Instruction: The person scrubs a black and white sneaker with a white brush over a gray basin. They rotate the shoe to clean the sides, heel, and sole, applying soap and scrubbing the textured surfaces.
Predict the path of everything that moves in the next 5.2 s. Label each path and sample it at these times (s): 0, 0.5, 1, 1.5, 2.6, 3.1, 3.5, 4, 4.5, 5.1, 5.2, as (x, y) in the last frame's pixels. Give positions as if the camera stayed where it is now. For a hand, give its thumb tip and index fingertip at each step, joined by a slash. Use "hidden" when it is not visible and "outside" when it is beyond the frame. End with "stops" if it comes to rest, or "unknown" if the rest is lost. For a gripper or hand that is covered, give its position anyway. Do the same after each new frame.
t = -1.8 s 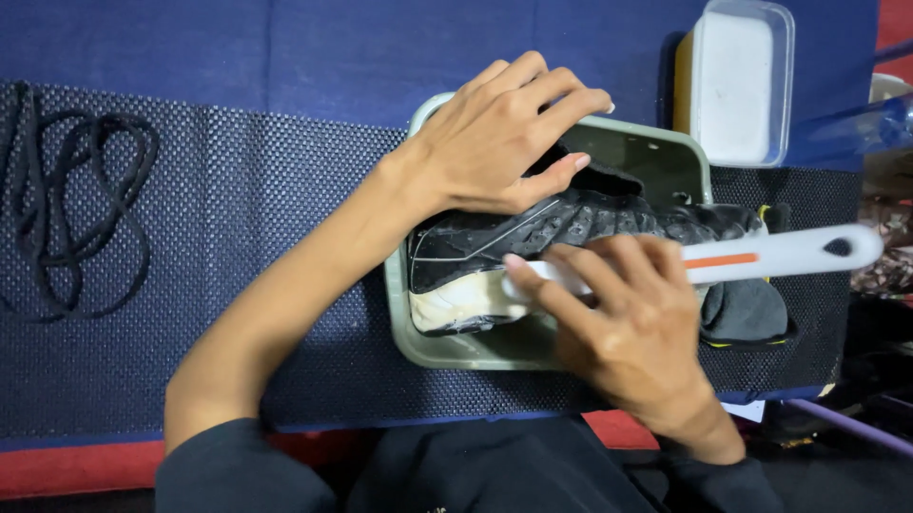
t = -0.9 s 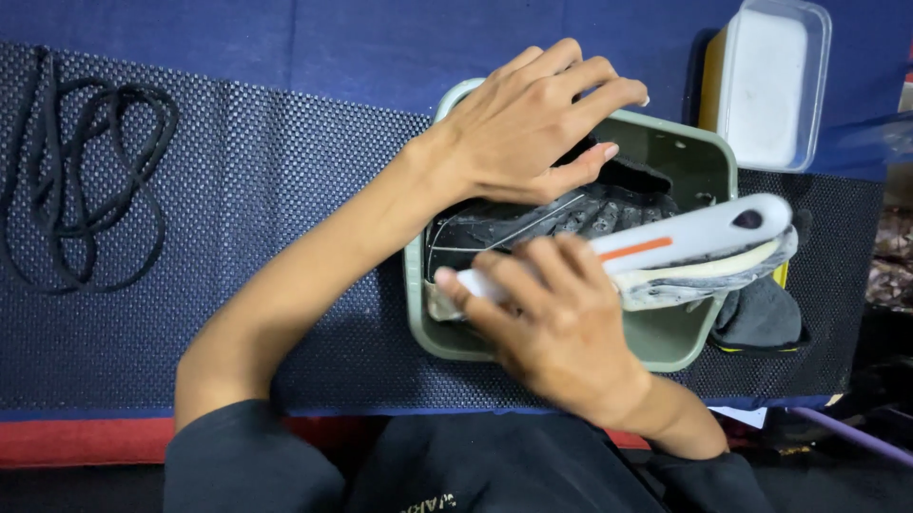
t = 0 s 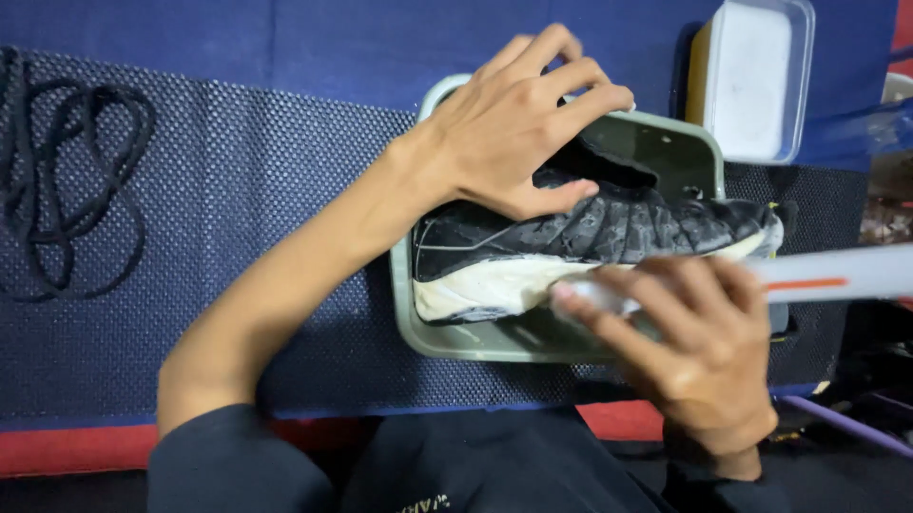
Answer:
white scrub brush with orange stripe: (749, 285) (752, 299) (742, 323) (742, 336) (873, 261) (860, 284) (901, 267) (898, 239) (912, 252) (901, 224) outside
black and white sneaker: (582, 239) (584, 237) (588, 239) (584, 236) (590, 237) (594, 238) (600, 233) (606, 236) (608, 237) stops
left hand: (593, 185)/(621, 99) (590, 223)/(604, 195) (591, 228)/(592, 196) (589, 230)/(592, 196) (601, 228)/(602, 193) (600, 228)/(602, 193) (602, 224)/(604, 194) (606, 228)/(606, 195) (604, 227)/(616, 191) stops
right hand: (569, 306)/(568, 293) (582, 324)/(558, 309) (593, 337)/(555, 313) (584, 349)/(547, 309) (684, 263)/(679, 235) (650, 291)/(638, 284) (740, 298)/(719, 287) (811, 240)/(822, 224) (829, 244)/(882, 235) (805, 225)/(816, 216) (811, 274)/(776, 262)

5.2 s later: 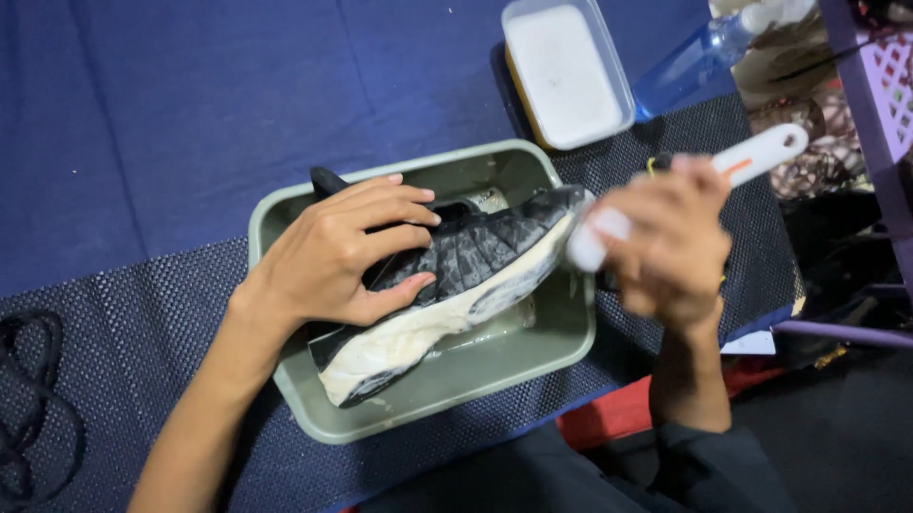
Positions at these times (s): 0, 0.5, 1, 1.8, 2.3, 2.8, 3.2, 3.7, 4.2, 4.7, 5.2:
white scrub brush with orange stripe: (685, 188) (683, 174) (689, 175) (679, 191) (682, 155) (684, 161) (656, 176) (657, 195) (677, 160) (659, 156) (662, 152)
right hand: (619, 251)/(598, 248) (630, 225)/(611, 204) (641, 217)/(627, 230) (623, 221)/(612, 215) (606, 197)/(589, 187) (625, 220)/(607, 216) (616, 199)/(620, 190) (613, 231)/(629, 212) (607, 218)/(585, 216) (593, 198)/(593, 196) (595, 225)/(556, 214)

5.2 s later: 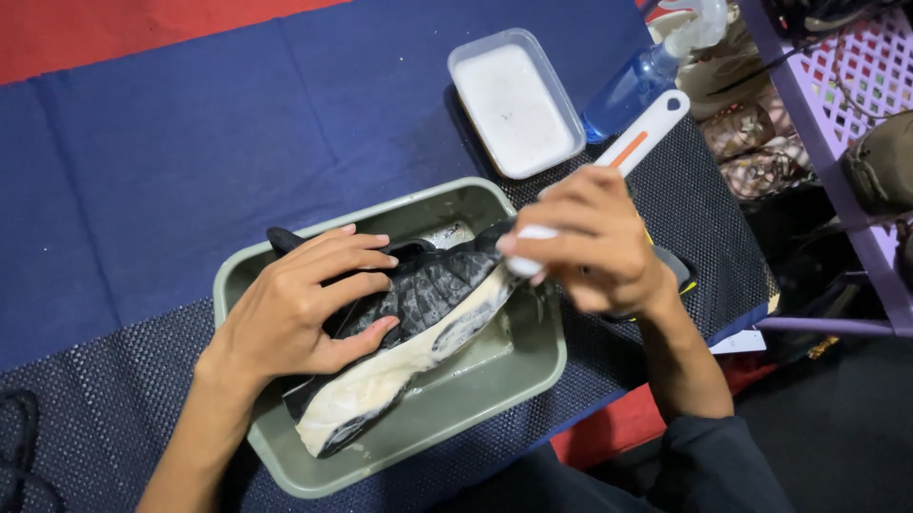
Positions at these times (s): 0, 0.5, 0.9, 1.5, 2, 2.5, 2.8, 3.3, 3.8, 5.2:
white scrub brush with orange stripe: (595, 180) (593, 227) (595, 240) (610, 241) (623, 256) (590, 302) (579, 316) (551, 283) (540, 283) (618, 188)
right hand: (545, 252)/(505, 247) (561, 239)/(574, 230) (559, 236)/(574, 225) (551, 299)/(539, 295) (495, 314)/(484, 325) (478, 365)/(459, 370) (451, 383)/(434, 383) (421, 369)/(402, 353) (403, 379)/(389, 362) (561, 225)/(535, 223)

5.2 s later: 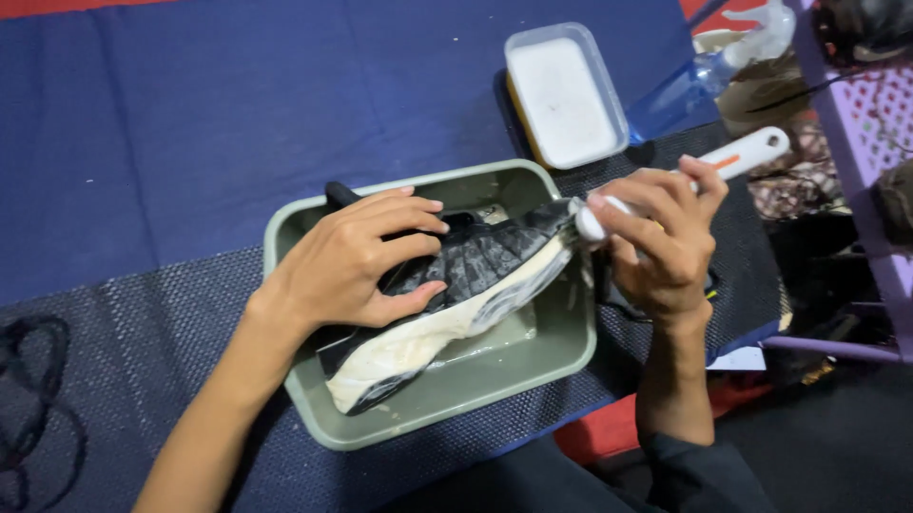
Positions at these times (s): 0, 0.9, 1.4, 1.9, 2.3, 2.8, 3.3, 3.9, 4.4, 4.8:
white scrub brush with orange stripe: (680, 181) (661, 207) (636, 233) (629, 253) (628, 249) (684, 206) (673, 202) (626, 268) (598, 262) (625, 262)
right hand: (616, 213)/(593, 207) (622, 233)/(621, 253) (599, 226)/(622, 213) (588, 235)/(603, 216) (597, 238)/(617, 214) (608, 232)/(591, 224) (554, 266)/(554, 255) (490, 327)/(474, 321) (450, 342)/(439, 317) (487, 334)/(465, 321)

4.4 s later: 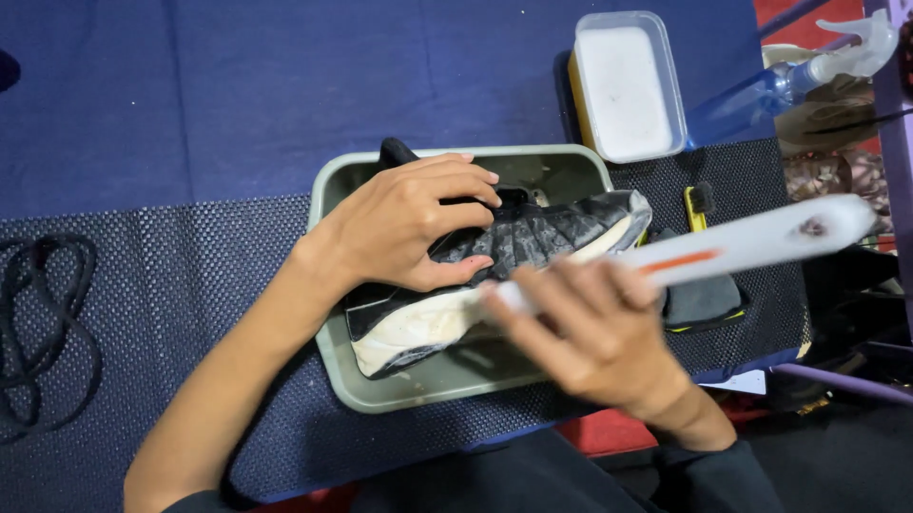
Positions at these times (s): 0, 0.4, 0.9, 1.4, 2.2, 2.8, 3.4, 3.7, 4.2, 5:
white scrub brush with orange stripe: (673, 258) (707, 262) (677, 292) (736, 247) (765, 201) (741, 237) (700, 231) (690, 253) (701, 264) (762, 223)
black and white sneaker: (486, 264) (487, 262) (489, 264) (486, 264) (489, 263) (492, 262) (500, 260) (512, 255) (514, 252) (504, 256)
right hand: (500, 319)/(491, 292) (541, 316)/(519, 300) (524, 339)/(501, 325) (587, 284)/(571, 278) (664, 265)/(630, 233) (598, 288)/(569, 271) (667, 213)/(689, 193) (648, 221)/(672, 191) (646, 233)/(677, 197) (649, 252)/(628, 234)

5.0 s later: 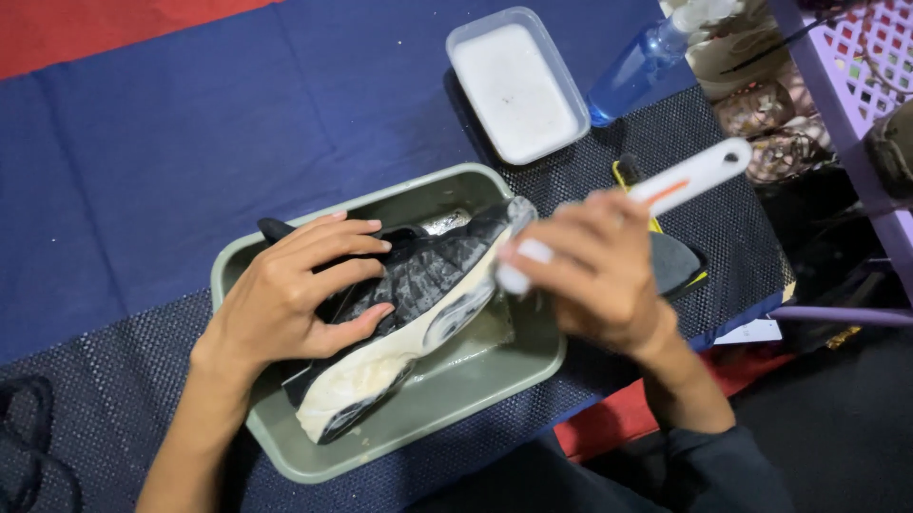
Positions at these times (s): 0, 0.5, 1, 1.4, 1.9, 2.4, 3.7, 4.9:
white scrub brush with orange stripe: (625, 211) (605, 217) (604, 238) (634, 213) (622, 206) (654, 188) (597, 259) (630, 236)
right hand: (528, 267)/(505, 253) (476, 305)/(450, 283) (477, 324)/(469, 319) (555, 246)/(567, 266) (572, 234)/(566, 231) (570, 219)/(564, 234) (480, 346)/(493, 327) (521, 282)/(505, 294)

